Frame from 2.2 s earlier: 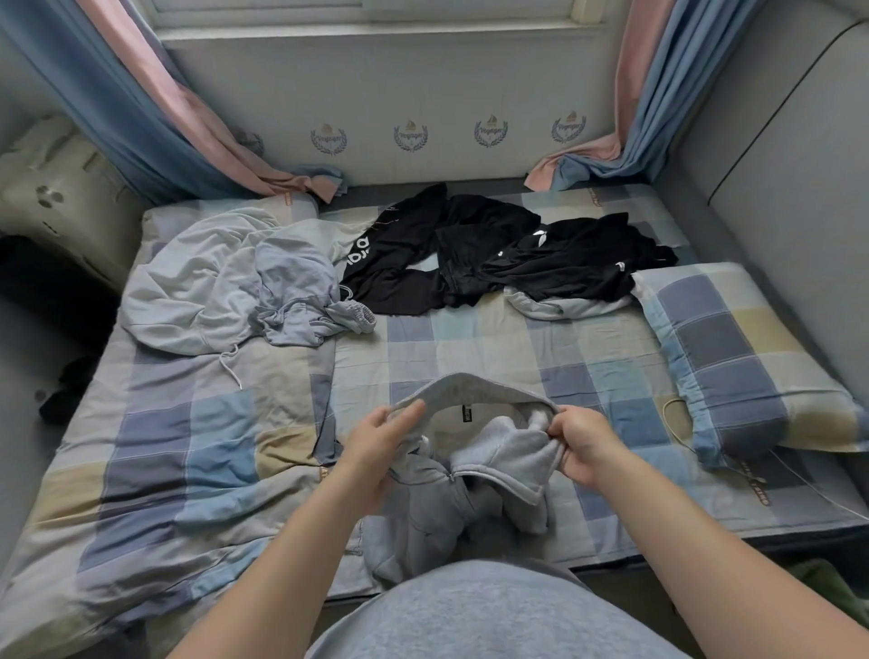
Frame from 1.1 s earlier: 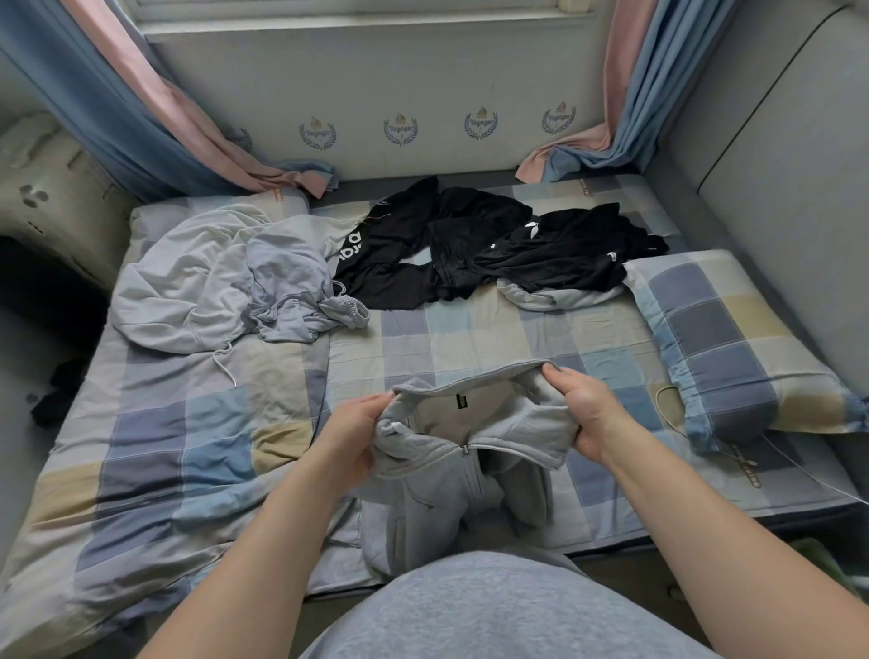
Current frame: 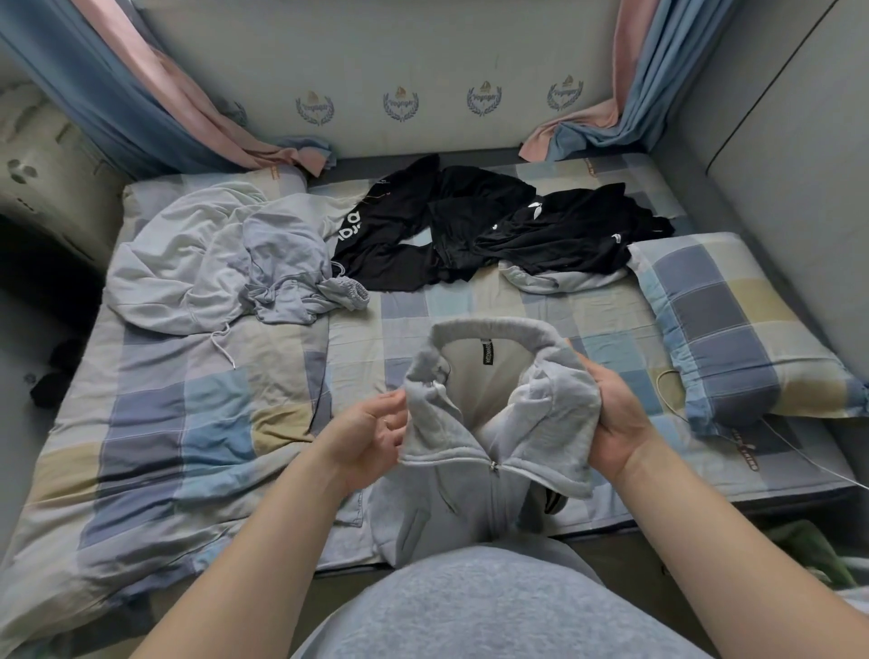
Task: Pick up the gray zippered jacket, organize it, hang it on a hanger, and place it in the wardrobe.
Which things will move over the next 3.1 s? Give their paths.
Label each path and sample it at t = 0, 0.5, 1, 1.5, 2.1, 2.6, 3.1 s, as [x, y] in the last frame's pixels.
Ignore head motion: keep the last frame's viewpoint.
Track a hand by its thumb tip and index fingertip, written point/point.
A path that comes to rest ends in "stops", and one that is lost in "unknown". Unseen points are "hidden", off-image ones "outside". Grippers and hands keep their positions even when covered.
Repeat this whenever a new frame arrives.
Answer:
gray zippered jacket: [482, 455] [490, 445] [468, 432] [475, 427] [525, 501] outside outside
left hand: [414, 400]/[432, 393] [432, 363]/[426, 407] [390, 360]/[401, 363] [453, 377]/[465, 369] [520, 436]/[515, 439] outside unknown
right hand: [555, 347]/[536, 362] [551, 330]/[527, 351] [554, 349]/[528, 337] [508, 386]/[525, 403] [650, 524]/[649, 551] outside unknown

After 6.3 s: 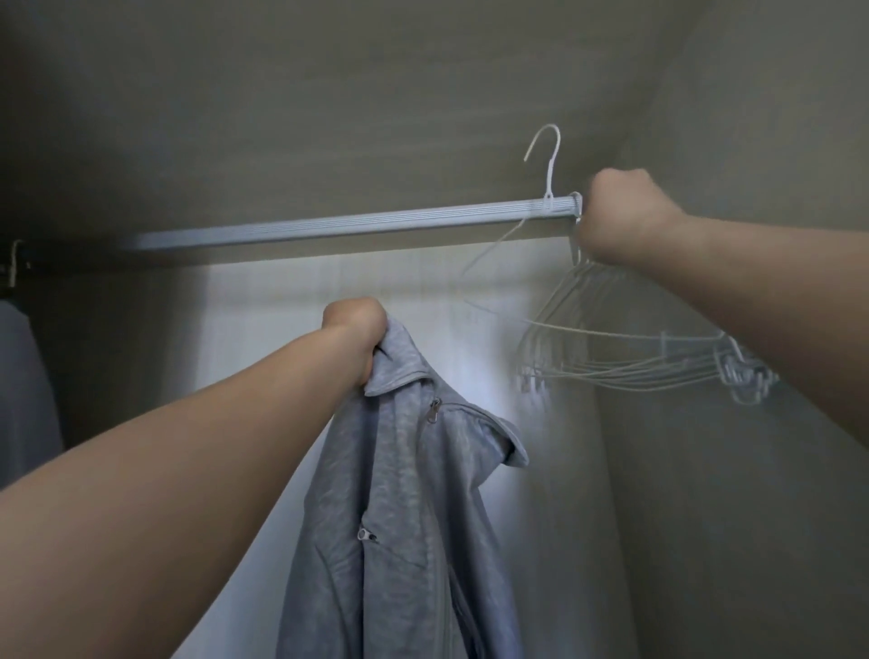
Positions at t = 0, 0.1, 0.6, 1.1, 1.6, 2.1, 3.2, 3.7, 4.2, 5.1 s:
gray zippered jacket: [405, 510] [397, 513] [342, 562] outside hidden hidden hidden hidden hidden hidden
white wire hanger: [570, 265] [558, 287] [514, 414] [638, 517] hidden hidden hidden hidden hidden hidden
left hand: [372, 321]/[383, 321] [362, 320]/[376, 323] [331, 346]/[342, 359] [325, 299]/[326, 332] unknown
right hand: [593, 214]/[596, 213] [573, 223]/[567, 225] [497, 311]/[483, 330] [614, 320]/[588, 328] unknown

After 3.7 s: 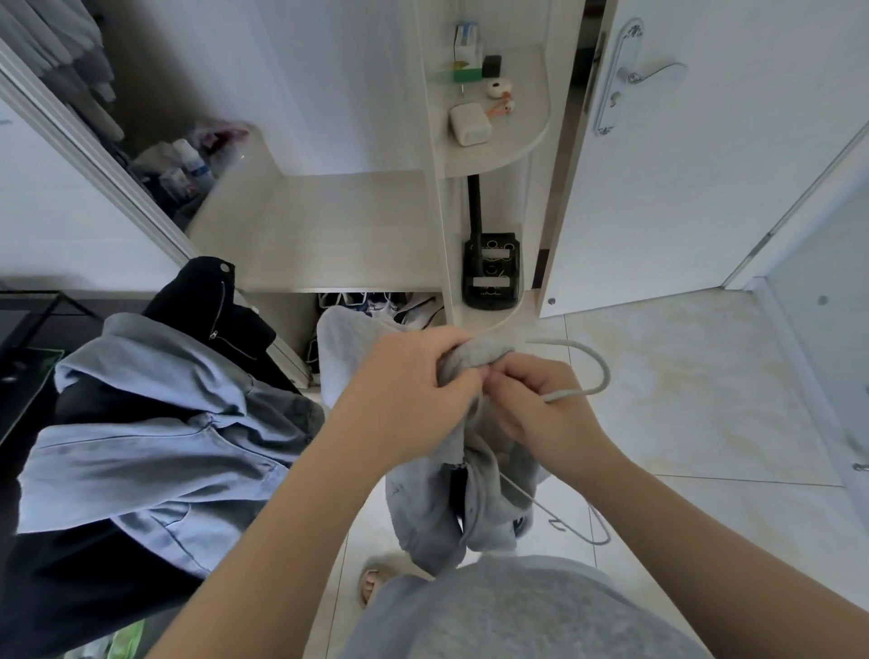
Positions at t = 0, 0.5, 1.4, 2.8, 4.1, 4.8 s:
gray zippered jacket: [448, 469] [460, 461] [431, 482] [405, 457] [428, 473] [445, 446]
white wire hanger: [516, 435] [501, 399] [446, 371] [376, 375] [412, 366] [414, 340]
left hand: [480, 365]/[489, 355] [513, 395]/[458, 379] [426, 372]/[422, 376] [336, 368]/[356, 389] [410, 361]/[416, 371] [409, 353]/[399, 378]
right hand: [490, 377]/[484, 402] [499, 329]/[510, 371] [454, 471]/[456, 458] [557, 370]/[544, 350] [455, 356]/[447, 361] [408, 319]/[406, 321]

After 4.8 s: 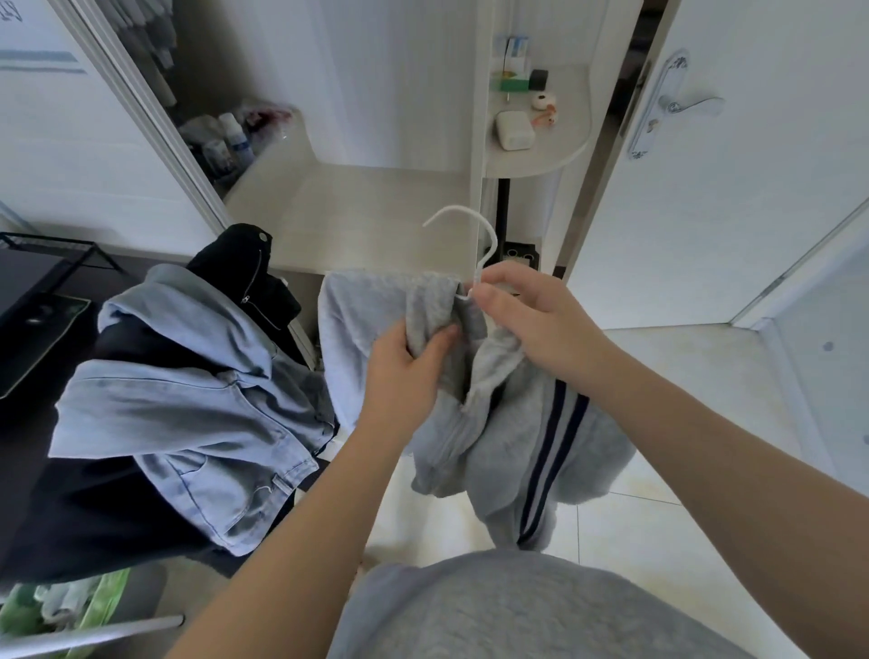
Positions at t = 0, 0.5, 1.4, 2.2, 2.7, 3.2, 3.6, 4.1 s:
gray zippered jacket: [482, 414] [485, 442] [497, 453] [437, 432] [473, 431] [445, 433] [451, 456] [493, 438]
white wire hanger: [464, 312] [497, 347] [474, 357] [409, 321] [420, 344] [419, 327] [455, 362] [543, 317]
left hand: [453, 326]/[442, 348] [412, 298]/[409, 308] [431, 354]/[414, 318] [355, 321]/[361, 322] [373, 351]/[375, 357] [370, 331]/[380, 325] [410, 356]/[413, 345] [375, 388]/[371, 391]
right hand: [468, 287]/[461, 292] [492, 326]/[521, 359] [469, 329]/[499, 359] [590, 329]/[594, 346] [663, 219]/[659, 231] [578, 330]/[574, 316] [495, 354]/[477, 362] [558, 289]/[557, 315]

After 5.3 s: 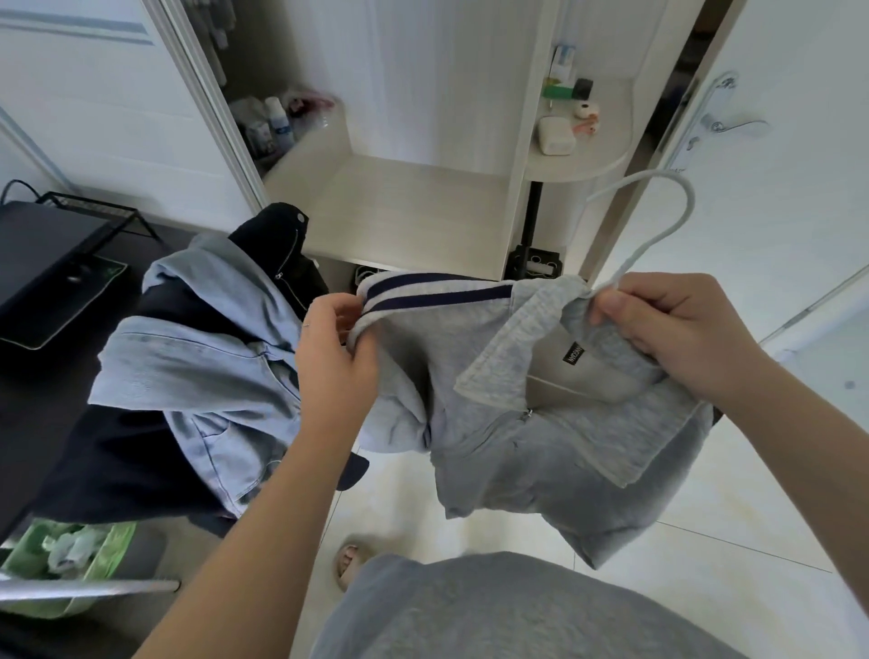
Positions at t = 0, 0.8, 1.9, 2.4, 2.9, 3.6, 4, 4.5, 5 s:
gray zippered jacket: [523, 414] [503, 428] [450, 406] [452, 397] [457, 400] [474, 330] [407, 122] outside outside
white wire hanger: [577, 319] [566, 334] [416, 300] [399, 302] [442, 288] [445, 137] outside outside outside
left hand: [366, 325]/[359, 302] [371, 312]/[384, 334] [364, 295]/[385, 292] [346, 301]/[367, 295] [398, 274]/[416, 275] [439, 274]/[437, 287] [446, 171]/[418, 152] outside outside
right hand: [599, 293]/[590, 317] [593, 305]/[577, 327] [587, 369]/[577, 359] [611, 317]/[616, 304] [575, 320]/[569, 331] [495, 227]/[467, 210] [421, 14]/outside outside outside

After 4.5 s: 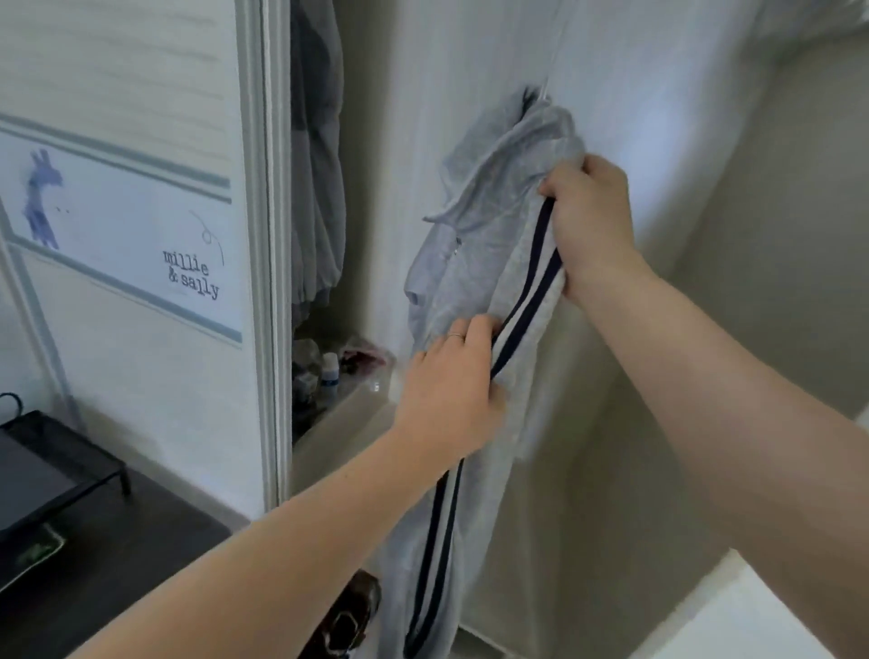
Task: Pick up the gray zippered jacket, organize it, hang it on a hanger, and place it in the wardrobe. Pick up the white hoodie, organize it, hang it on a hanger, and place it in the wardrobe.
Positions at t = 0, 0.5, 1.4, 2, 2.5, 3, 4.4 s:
gray zippered jacket: [482, 312] [483, 119] [482, 84] [401, 83] [336, 65] [332, 90] hidden
white wire hanger: [543, 102] outside outside outside outside outside hidden
left hand: [491, 374]/[500, 325] [468, 114]/[475, 97] [448, 46]/[452, 37] [357, 33]/[363, 17] [311, 21]/[313, 26] [299, 50]/[292, 43] unknown
right hand: [548, 186]/[561, 188] outside outside outside outside outside unknown

